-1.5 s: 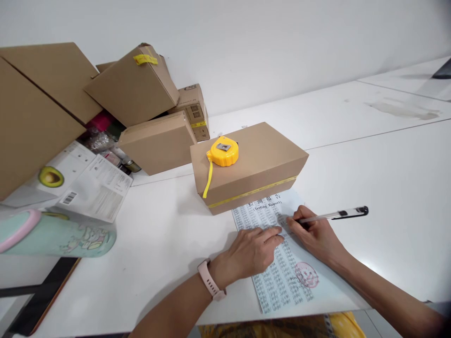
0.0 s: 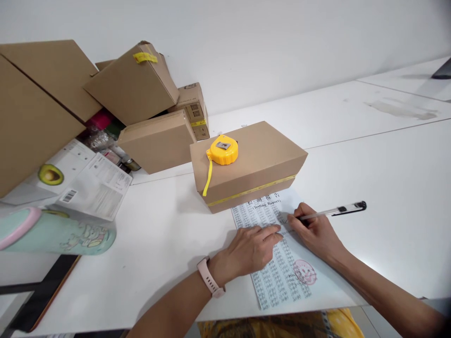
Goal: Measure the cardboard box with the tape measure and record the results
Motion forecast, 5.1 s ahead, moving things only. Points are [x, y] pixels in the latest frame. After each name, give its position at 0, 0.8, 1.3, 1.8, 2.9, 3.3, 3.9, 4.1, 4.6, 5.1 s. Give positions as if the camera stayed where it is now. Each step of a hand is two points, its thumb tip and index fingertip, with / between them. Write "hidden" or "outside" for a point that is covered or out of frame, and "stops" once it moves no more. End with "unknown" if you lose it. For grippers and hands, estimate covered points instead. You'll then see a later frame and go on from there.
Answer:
yellow tape measure: [223, 150] [223, 150] [223, 150] [223, 150] [262, 191] [176, 163] [172, 171] [173, 169] [172, 170] [274, 280]
black and white pen: [329, 212] [329, 211] [328, 211] [328, 231] [298, 231] stops
left hand: [267, 244]/[282, 239] [266, 244]/[281, 239] [266, 245]/[281, 239] [268, 243]/[281, 238] [283, 184]/[268, 174] [164, 148]/[179, 153] [160, 159]/[171, 168] [163, 158]/[175, 167] [162, 160]/[173, 167] [274, 302]/[284, 258]
right hand: [287, 215]/[298, 224] [287, 215]/[299, 224] [289, 214]/[299, 223] [303, 211]/[299, 210] [341, 168]/[305, 204] [314, 102]/[312, 123] [272, 134]/[280, 141] [271, 134]/[278, 144] [272, 133]/[284, 141] [251, 107]/[255, 122]

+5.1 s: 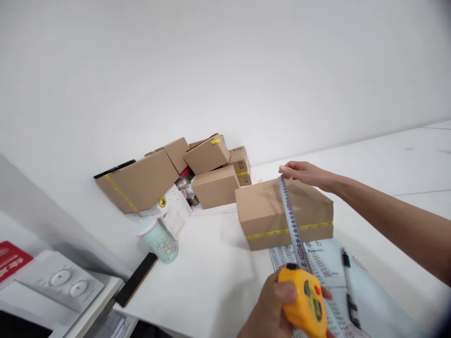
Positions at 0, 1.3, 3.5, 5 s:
yellow tape measure: [303, 300] [275, 262] [326, 307] [235, 234]
left hand: [289, 284]/[308, 277] [281, 255]/[266, 237] [339, 325]/[308, 274] [248, 234]/[232, 219]
right hand: [279, 168]/[285, 176] [313, 164]/[304, 165] [301, 179]/[281, 176] [328, 217]/[325, 211]

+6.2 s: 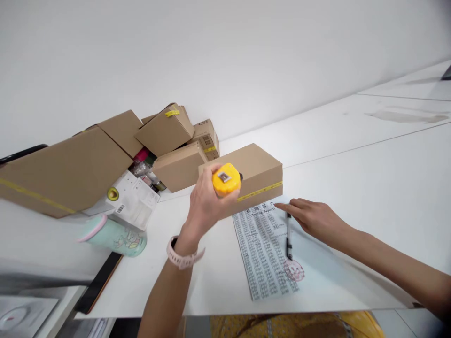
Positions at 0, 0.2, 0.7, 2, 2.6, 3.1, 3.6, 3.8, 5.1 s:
yellow tape measure: [226, 180] [222, 168] stops
black and white pen: [289, 237] [287, 238] [315, 200] [288, 207] stops
left hand: [236, 190]/[223, 170] [229, 175]/[220, 161] [271, 244]/[275, 232] [285, 268]/[281, 237] stops
right hand: [293, 209]/[276, 207] [293, 215]/[285, 217] [295, 212]/[299, 220] [278, 219]/[289, 227] [278, 219]/[289, 227] [279, 219]/[290, 227] stops

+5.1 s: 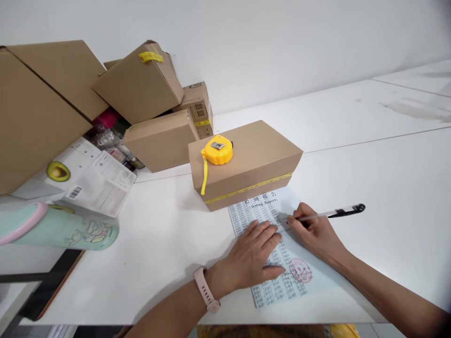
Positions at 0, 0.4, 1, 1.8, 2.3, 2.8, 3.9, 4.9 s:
yellow tape measure: [218, 150] [218, 150] [218, 150] [218, 150] [218, 150] [218, 150] [218, 150] [242, 178]
black and white pen: [327, 214] [326, 214] [326, 214] [327, 214] [327, 213] [327, 213] [318, 230] [294, 227]
left hand: [286, 273]/[283, 238] [287, 273]/[283, 238] [286, 273]/[284, 238] [287, 274]/[283, 238] [286, 274]/[283, 238] [286, 274]/[283, 238] [285, 266]/[284, 239] [273, 173]/[249, 161]
right hand: [286, 215]/[297, 224] [285, 216]/[296, 224] [284, 216]/[296, 224] [285, 216]/[297, 225] [287, 217]/[297, 224] [288, 216]/[297, 224] [308, 210]/[300, 208] [302, 155]/[275, 186]

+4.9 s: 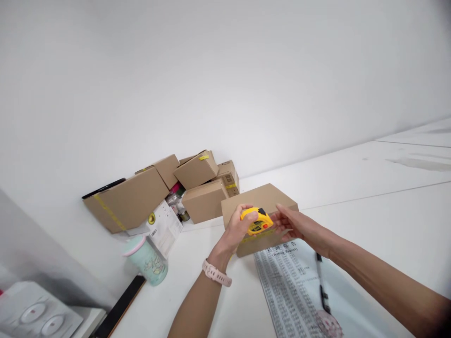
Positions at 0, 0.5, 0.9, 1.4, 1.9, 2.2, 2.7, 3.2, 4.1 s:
yellow tape measure: [256, 222] [212, 213] [208, 217] [211, 215] [241, 276] [269, 259] [270, 237] [270, 240] [224, 262]
left hand: [259, 211]/[255, 208] [212, 204]/[214, 205] [208, 208]/[210, 207] [211, 208]/[214, 209] [236, 283]/[256, 256] [263, 244]/[268, 235] [263, 218]/[268, 226] [261, 218]/[266, 222] [227, 256]/[221, 243]
right hand: [277, 203]/[271, 222] [281, 175]/[284, 182] [273, 188]/[280, 194] [273, 191]/[282, 196] [261, 179]/[274, 186] [261, 175]/[263, 184] [252, 187]/[252, 188] [246, 194]/[244, 195] [305, 197]/[300, 198]

